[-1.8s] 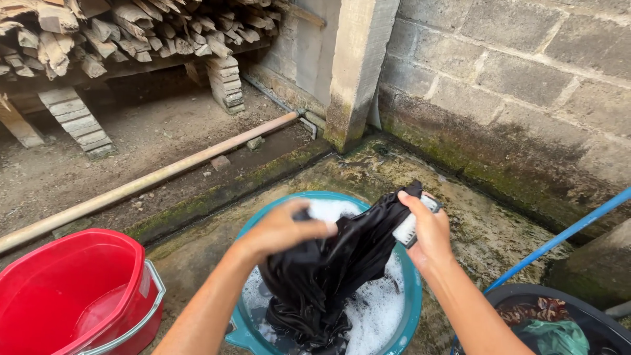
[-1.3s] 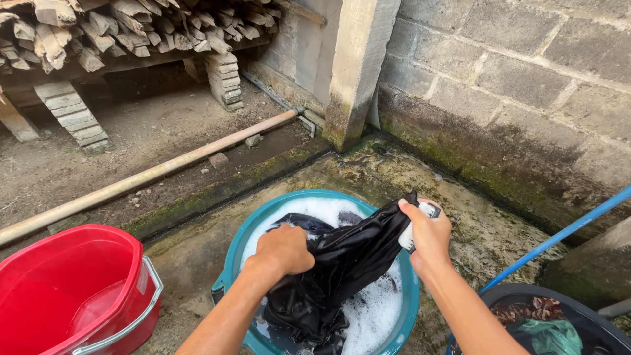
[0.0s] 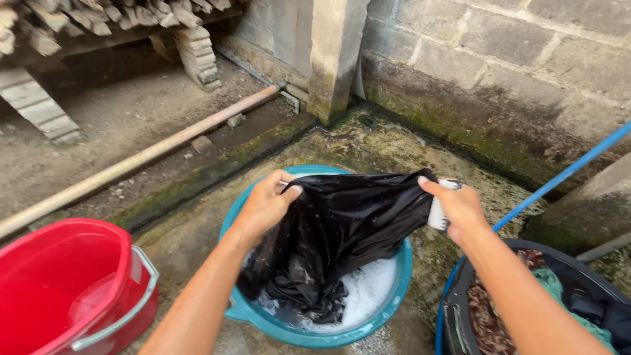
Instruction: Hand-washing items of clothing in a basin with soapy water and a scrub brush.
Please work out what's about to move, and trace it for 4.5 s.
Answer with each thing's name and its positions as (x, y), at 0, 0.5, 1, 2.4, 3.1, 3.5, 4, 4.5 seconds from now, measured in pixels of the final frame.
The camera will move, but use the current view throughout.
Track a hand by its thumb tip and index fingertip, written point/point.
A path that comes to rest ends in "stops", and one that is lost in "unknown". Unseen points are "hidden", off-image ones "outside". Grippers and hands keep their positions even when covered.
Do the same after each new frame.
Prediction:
black satin garment: (325, 237) (323, 266) (319, 274) (316, 272) (305, 278) (311, 276) (304, 283) (307, 281)
scrub brush with white bristles: (442, 204) (381, 202) (337, 239) (328, 232) (300, 248) (314, 232) (298, 252) (301, 255)
left hand: (300, 192)/(298, 191) (294, 256)/(287, 260) (296, 261)/(291, 259) (292, 260)/(293, 262) (290, 263)/(294, 264) (289, 260)/(294, 260) (285, 254)/(289, 254) (285, 254)/(293, 253)
right hand: (422, 180)/(430, 188) (362, 215)/(385, 198) (336, 250)/(338, 230) (337, 239)/(324, 229) (301, 252)/(296, 239) (314, 235)/(311, 224) (306, 254)/(299, 239) (310, 257)/(301, 244)

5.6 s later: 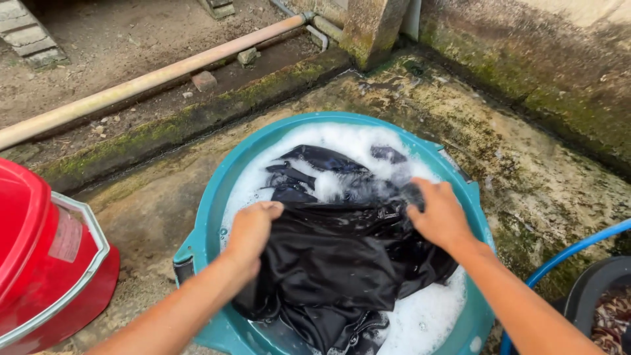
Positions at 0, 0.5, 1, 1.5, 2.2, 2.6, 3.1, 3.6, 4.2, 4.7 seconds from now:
black satin garment: (335, 266) (341, 269) (349, 262) (342, 280) (337, 261) (341, 264) (346, 260) (345, 261) (332, 269) (336, 265)
scrub brush with white bristles: (414, 198) (396, 217) (439, 166) (335, 231) (407, 191) (407, 200) (408, 193) (393, 206) (344, 255) (376, 227)
left hand: (279, 207)/(285, 208) (318, 217)/(306, 196) (355, 220)/(364, 193) (321, 246)/(324, 252) (312, 258)/(313, 267) (312, 254)/(316, 258) (309, 251)/(312, 246) (286, 235)/(304, 233) (286, 230)/(301, 227) (288, 231)/(301, 228)
right hand: (415, 211)/(411, 186) (391, 228)/(402, 207) (426, 166)/(445, 139) (352, 229)/(351, 208) (404, 204)/(397, 184) (390, 204)/(396, 208) (403, 203)/(404, 182) (390, 216)/(388, 199) (337, 242)/(345, 223) (364, 219)/(373, 227)

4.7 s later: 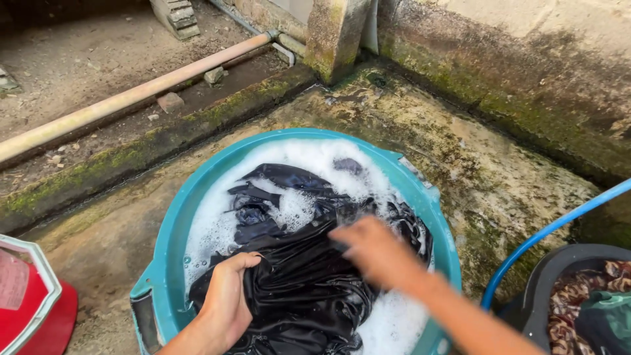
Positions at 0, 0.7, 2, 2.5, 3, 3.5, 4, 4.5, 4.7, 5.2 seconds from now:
black satin garment: (308, 284) (321, 279) (331, 284) (324, 284) (351, 250) (332, 255) (359, 247) (338, 263) (332, 264) (329, 270)
scrub brush with white bristles: (345, 242) (383, 213) (388, 278) (369, 249) (450, 177) (391, 239) (437, 198) (362, 234) (367, 234) (322, 214)
left hand: (256, 255)/(270, 250) (278, 262)/(287, 265) (307, 271)/(287, 258) (301, 275)/(283, 239) (302, 284)/(291, 259) (332, 255)/(330, 219) (307, 277)/(289, 261) (260, 263)/(275, 254) (255, 229)/(274, 251) (271, 270)/(272, 275)
right hand: (332, 235)/(343, 242) (381, 203)/(380, 185) (388, 299)/(374, 279) (370, 271)/(365, 249) (436, 154)/(445, 143) (368, 234)/(356, 209) (419, 173)/(431, 163) (354, 244)/(360, 217) (361, 247)/(357, 219) (317, 199)/(321, 218)

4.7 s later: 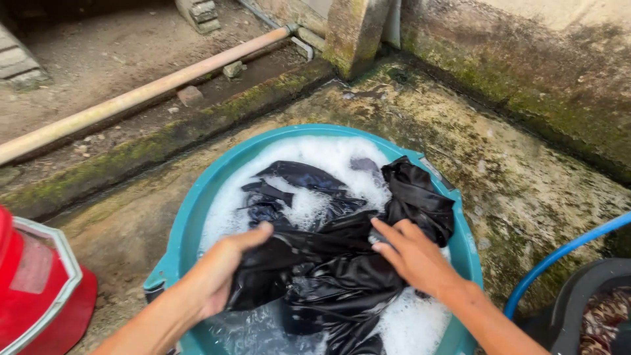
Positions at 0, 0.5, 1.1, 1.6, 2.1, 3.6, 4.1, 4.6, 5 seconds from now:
black satin garment: (345, 266) (342, 273) (376, 246) (388, 238) (357, 268) (341, 273) (373, 250) (375, 249) (370, 262)
scrub brush with white bristles: (383, 237) (337, 215) (315, 256) (347, 235) (357, 227) (330, 224) (294, 266) (294, 283) (425, 201)
left hand: (268, 227)/(287, 250) (283, 270)/(283, 275) (294, 269)/(295, 260) (300, 264)/(292, 261) (282, 249)/(291, 248) (276, 274)/(286, 264) (268, 275)/(279, 268) (268, 275)/(277, 273) (299, 310)/(312, 297)
right hand: (376, 250)/(373, 220) (332, 199)/(336, 218) (303, 270)/(287, 242) (339, 248)/(329, 223) (352, 225)/(351, 206) (332, 232)/(327, 212) (304, 276)/(293, 251) (306, 292)/(288, 265) (433, 191)/(420, 187)

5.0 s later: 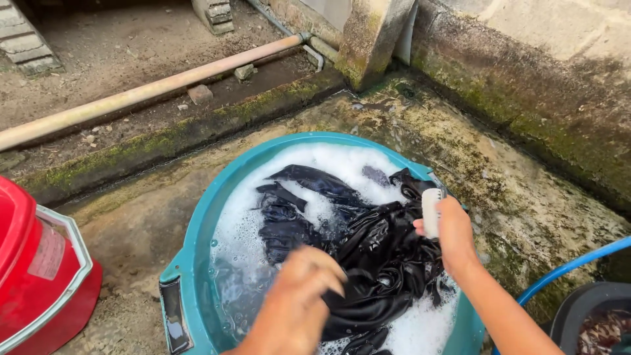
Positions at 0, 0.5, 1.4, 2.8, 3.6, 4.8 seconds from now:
black satin garment: (380, 266) (374, 272) (353, 270) (373, 268) (356, 272) (350, 267)
scrub brush with white bristles: (432, 212) (403, 229) (367, 234) (401, 205) (384, 273) (377, 229)
left hand: (316, 307)/(331, 294) (313, 312)/(331, 305) (290, 269)/(303, 277) (338, 351)/(336, 344) (286, 305)/(289, 295) (278, 293)/(296, 275)
right hand: (441, 203)/(427, 198) (388, 245)/(401, 222) (366, 223)/(367, 209) (386, 205)/(403, 189) (376, 283)/(391, 244) (384, 232)/(382, 206)

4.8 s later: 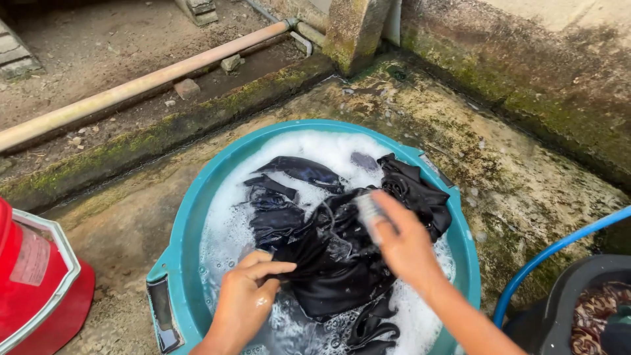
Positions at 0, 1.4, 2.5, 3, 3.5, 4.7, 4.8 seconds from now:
black satin garment: (345, 256) (330, 254) (331, 269) (340, 254) (345, 253) (365, 241) (339, 262)
scrub brush with white bristles: (372, 217) (343, 246) (329, 224) (369, 223) (393, 224) (304, 261) (354, 216)
left hand: (274, 287)/(291, 267) (251, 293)/(264, 288) (255, 301)/(264, 293) (256, 304)/(261, 293) (256, 302)/(262, 292) (252, 304)/(262, 300) (253, 304)/(261, 298)
right hand: (378, 220)/(375, 193) (348, 266)/(333, 236) (318, 222)/(318, 201) (381, 235)/(361, 216) (393, 240)/(382, 217) (312, 267)/(308, 245) (367, 229)/(343, 209)

